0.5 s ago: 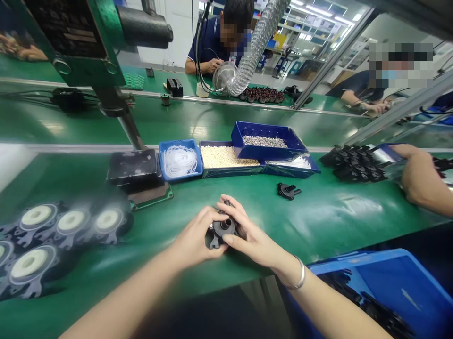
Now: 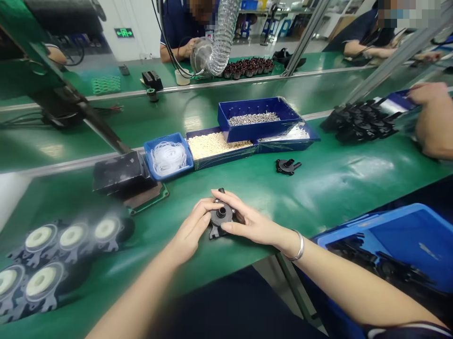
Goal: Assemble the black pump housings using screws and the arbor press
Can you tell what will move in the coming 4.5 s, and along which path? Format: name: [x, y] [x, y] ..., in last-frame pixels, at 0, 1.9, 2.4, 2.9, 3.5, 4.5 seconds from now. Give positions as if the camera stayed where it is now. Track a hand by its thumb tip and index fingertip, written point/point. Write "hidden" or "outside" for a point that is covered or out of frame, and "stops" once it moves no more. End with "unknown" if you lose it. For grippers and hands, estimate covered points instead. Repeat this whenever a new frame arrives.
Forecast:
black pump housing assembly: [222, 217] [350, 135] [363, 130] hidden hidden [392, 121]
right hand: [224, 226]/[214, 192] [346, 142]/[349, 130] [355, 137]/[374, 126] [274, 184]/[269, 172] [174, 226]/[157, 204] [176, 210]/[167, 205]

